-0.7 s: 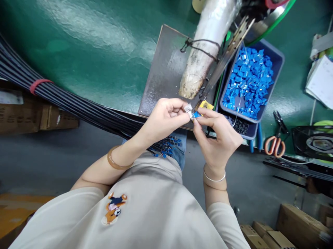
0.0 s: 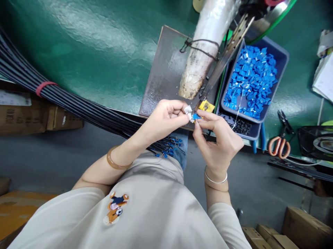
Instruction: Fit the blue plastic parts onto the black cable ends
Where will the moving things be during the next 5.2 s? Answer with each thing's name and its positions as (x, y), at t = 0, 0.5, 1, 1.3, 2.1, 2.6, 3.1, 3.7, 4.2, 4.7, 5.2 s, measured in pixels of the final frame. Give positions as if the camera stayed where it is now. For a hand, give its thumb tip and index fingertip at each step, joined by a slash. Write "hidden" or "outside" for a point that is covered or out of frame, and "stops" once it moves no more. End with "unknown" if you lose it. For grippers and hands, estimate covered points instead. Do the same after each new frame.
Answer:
small blue plastic connector: (196, 116) (201, 140) (191, 130) (190, 129) (190, 129) hidden hidden (195, 127) (193, 133) (194, 128) (196, 120)
single black cable: (177, 116) (187, 137) (171, 132) (171, 130) (172, 130) (172, 129) (171, 130) (175, 133) (168, 137) (172, 127) (174, 121)
left hand: (193, 120)/(188, 123) (189, 138)/(182, 145) (187, 136)/(179, 136) (189, 133)/(182, 133) (189, 135)/(184, 133) (189, 132)/(184, 132) (188, 132)/(183, 133) (187, 133)/(187, 137) (185, 139)/(184, 139) (189, 130)/(188, 133) (189, 122)/(185, 127)
right hand: (198, 126)/(197, 129) (212, 134)/(214, 138) (199, 129)/(199, 130) (197, 132)/(195, 129) (193, 128)/(192, 129) (193, 131)/(192, 128) (193, 132)/(191, 131) (196, 135)/(199, 126) (197, 137)/(195, 140) (198, 129)/(195, 125) (218, 130)/(223, 124)

